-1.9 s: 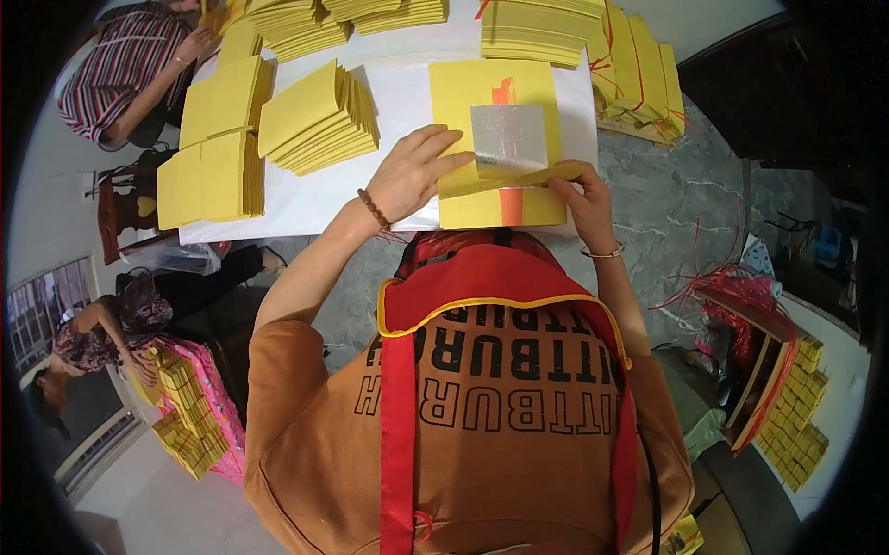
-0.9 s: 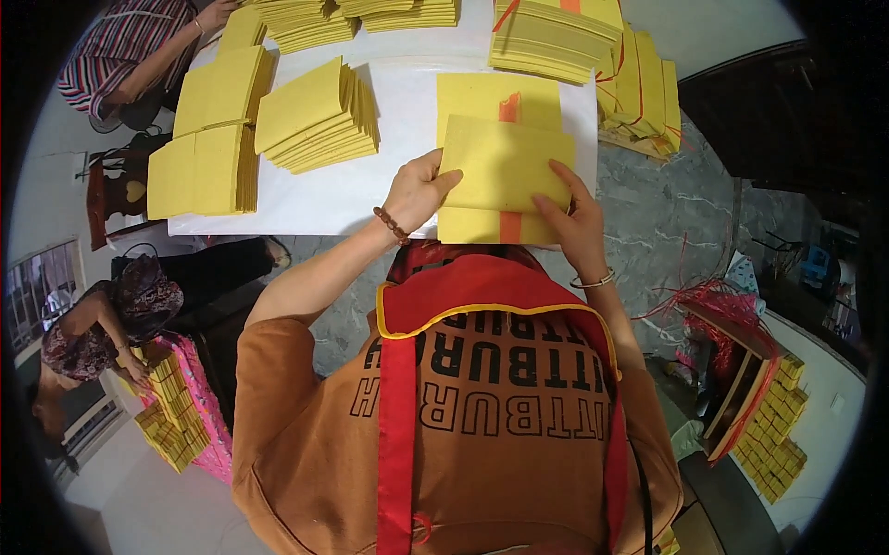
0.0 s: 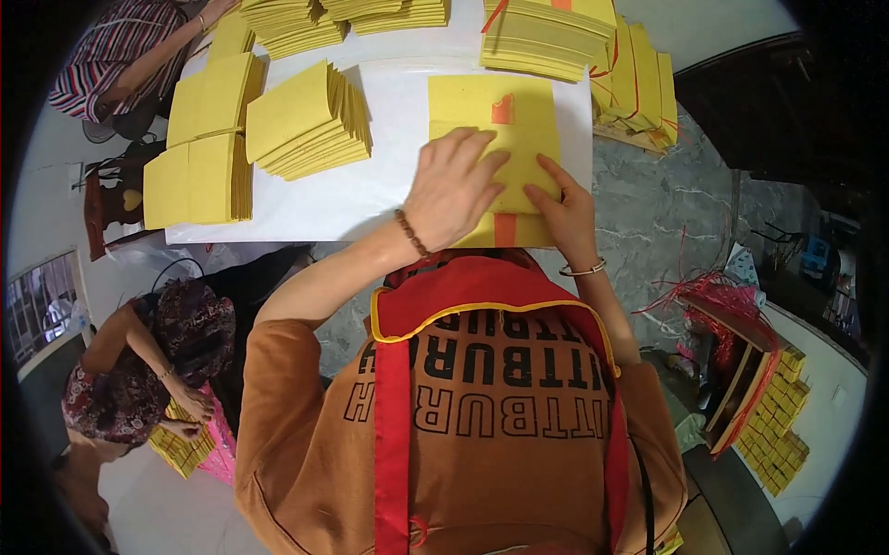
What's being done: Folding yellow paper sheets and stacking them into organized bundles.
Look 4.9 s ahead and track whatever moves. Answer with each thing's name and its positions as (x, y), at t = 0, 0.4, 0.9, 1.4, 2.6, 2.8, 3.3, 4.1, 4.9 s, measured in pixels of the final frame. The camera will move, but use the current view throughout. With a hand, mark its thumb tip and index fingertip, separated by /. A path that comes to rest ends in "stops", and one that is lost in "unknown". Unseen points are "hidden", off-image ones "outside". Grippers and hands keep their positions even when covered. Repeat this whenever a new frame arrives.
yellow paper sheet with silver foil: (500, 169) (497, 170) (495, 171) (403, 89) (320, 116) (317, 118) (314, 138) hidden hidden
stack of folded yellow papers: (307, 121) (307, 121) (307, 121) (307, 121) (332, 133) (329, 135) (325, 146) (337, 139) (352, 139)
left hand: (495, 187)/(504, 151) (501, 200)/(509, 157) (495, 217)/(510, 170) (393, 131)/(407, 82) (299, 126)/(300, 136) (296, 128)/(315, 133) (294, 158)/(299, 144) (326, 183)/(280, 131) (321, 183)/(298, 125)
right hand: (528, 189)/(538, 158) (516, 215)/(538, 177) (524, 227)/(529, 186) (610, 186)/(593, 166) (343, 112)/(349, 105) (347, 117)/(352, 107) (342, 124)/(364, 94) (352, 168)/(372, 75) (361, 161)/(389, 105)

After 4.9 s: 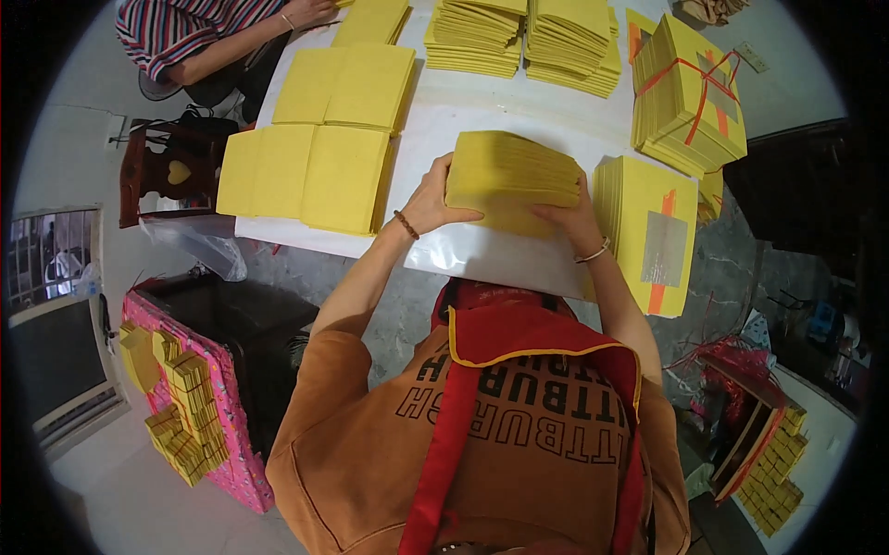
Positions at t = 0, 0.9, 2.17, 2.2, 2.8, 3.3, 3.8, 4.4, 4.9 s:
yellow paper sheet with silver foil: hidden hidden hidden hidden hidden hidden hidden (599, 195) (550, 170)
stack of folded yellow papers: (513, 182) (507, 159) (614, 203) (620, 205) (615, 212) (604, 207) (585, 201) (563, 193) (513, 170)
left hand: (479, 218)/(461, 149) (501, 209)/(441, 132) (569, 181)/(552, 128) (577, 183)/(562, 132) (574, 196)/(575, 142) (574, 196)/(560, 141) (591, 204)/(556, 145) (572, 207)/(536, 138) (528, 166)/(482, 112)
right hand: (532, 209)/(556, 160) (571, 125)/(533, 108) unknown

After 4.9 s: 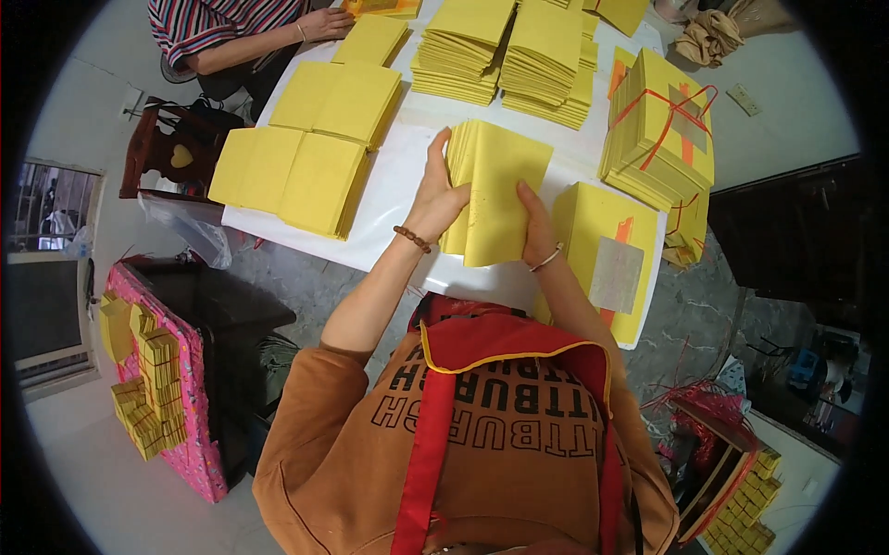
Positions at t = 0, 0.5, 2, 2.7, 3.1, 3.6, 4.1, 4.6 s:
yellow paper sheet with silver foil: (506, 191) (517, 202) (533, 209) (540, 197) (497, 203) (457, 203) (452, 191) (468, 200)
stack of folded yellow papers: (468, 187) (484, 162) (437, 111) stops
left hand: (481, 184)/(447, 133) (484, 178)/(485, 104) (430, 106)/(399, 136) (417, 104)/(424, 112) (476, 187)/(480, 176) (428, 205)/(427, 195) (423, 197)/(418, 190) (493, 233)/(504, 227)
right hand: (519, 183)/(502, 177) (529, 184)/(501, 168) (540, 187)/(516, 187) (553, 174)/(536, 179) (513, 183)/(522, 181) (655, 238)/(655, 224) (656, 275)/(653, 265) (648, 275)/(630, 255)

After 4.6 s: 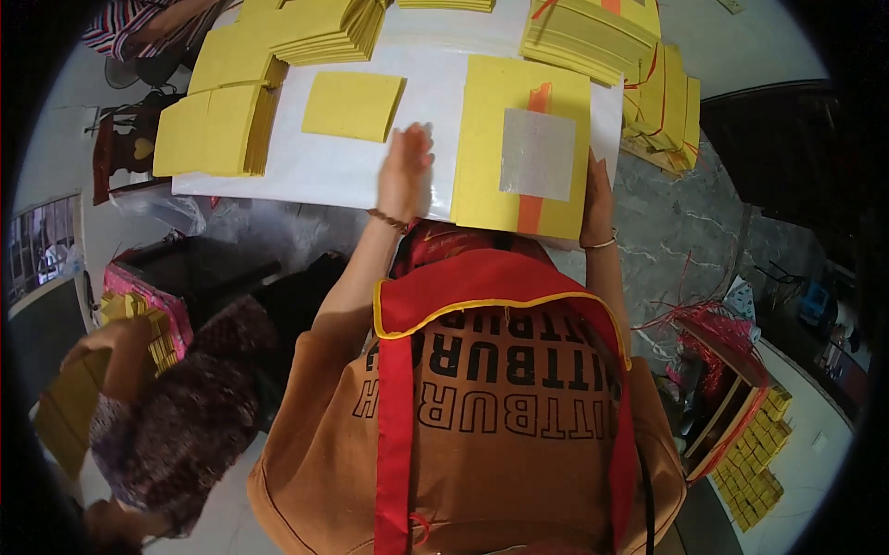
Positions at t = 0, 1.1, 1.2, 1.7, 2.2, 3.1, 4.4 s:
stack of yellow sheets with silver foil: (524, 148) (551, 143) stops
yellow paper sheet with silver foil: hidden hidden hidden (558, 147) (561, 147) (557, 168) (550, 144)
left hand: (394, 133)/(416, 126) (471, 114)/(492, 104) (474, 122)/(480, 105) (524, 215)/(528, 201) (523, 188)/(519, 185) (486, 176)/(523, 171) (506, 131)/(495, 136)
right hand: (598, 158)/(575, 139) (621, 166)/(606, 143) (626, 181)/(622, 152) (594, 196)/(580, 189) (618, 198)/(583, 186) (585, 204)/(587, 189) (584, 170)/(595, 151)

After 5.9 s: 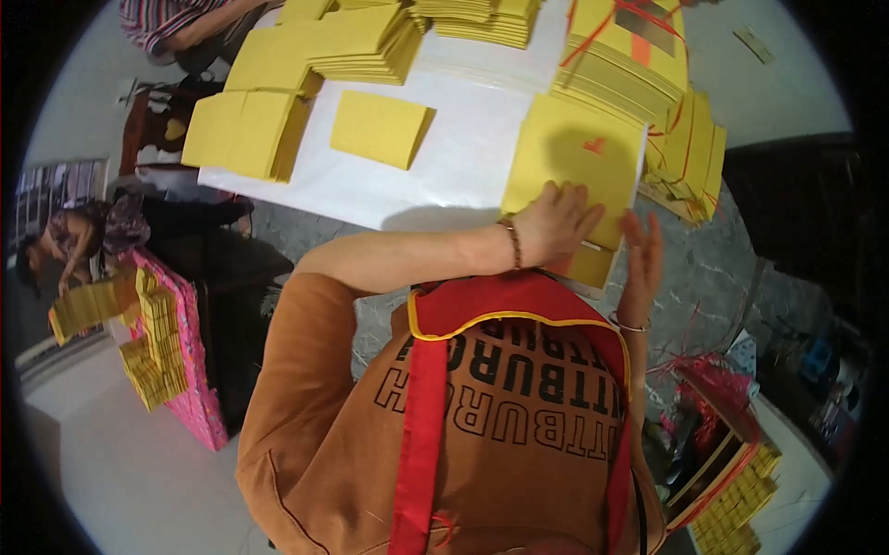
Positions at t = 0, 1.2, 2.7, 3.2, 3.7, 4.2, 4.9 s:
yellow paper sheet with silver foil: (569, 194) (381, 128) stops
left hand: (569, 234)/(594, 205) (378, 152)/(398, 122) (546, 236)/(545, 235) (503, 206)/(543, 199) (520, 194)/(518, 188) (522, 183)/(522, 181) (560, 206)/(571, 172)
right hand: (620, 251)/(632, 213) (613, 241)/(617, 226) (595, 245)/(594, 231) (595, 243)/(600, 228) (593, 236)/(601, 215) (595, 222)/(608, 196) (593, 220)/(607, 196)

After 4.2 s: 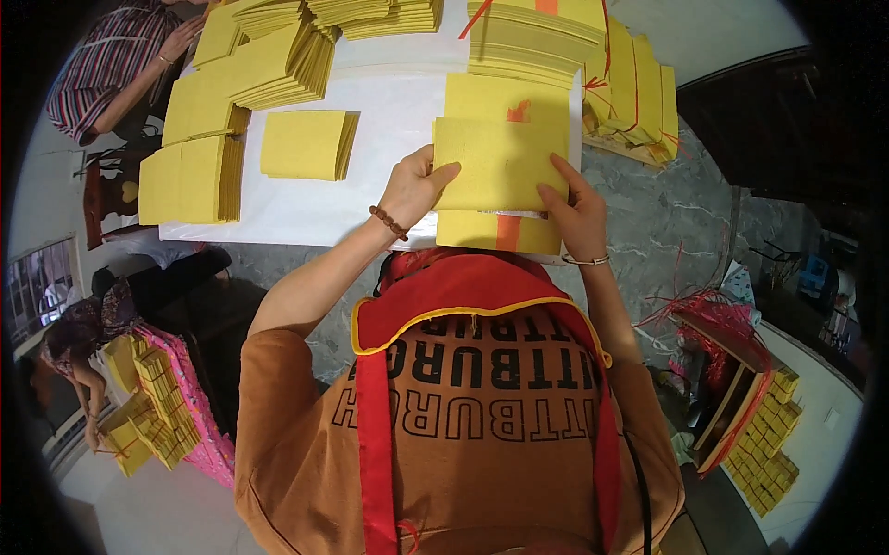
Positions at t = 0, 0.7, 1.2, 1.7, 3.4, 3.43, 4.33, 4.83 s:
yellow paper sheet with silver foil: (501, 164) (502, 166) (501, 166) (496, 165) (304, 145) stops
left hand: (455, 167)/(457, 165) (495, 181)/(498, 145) (510, 207)/(519, 164) (508, 205)/(528, 167) (477, 243)/(495, 217) (479, 242)/(496, 216) (474, 217)/(475, 216) (471, 222)/(471, 211)
right hand: (541, 189)/(549, 158) (538, 187)/(549, 159) (501, 240)/(524, 192) (564, 211)/(572, 171) (544, 205)/(543, 199) (544, 204)/(543, 198) (562, 194)/(545, 199) (540, 209)/(541, 194)

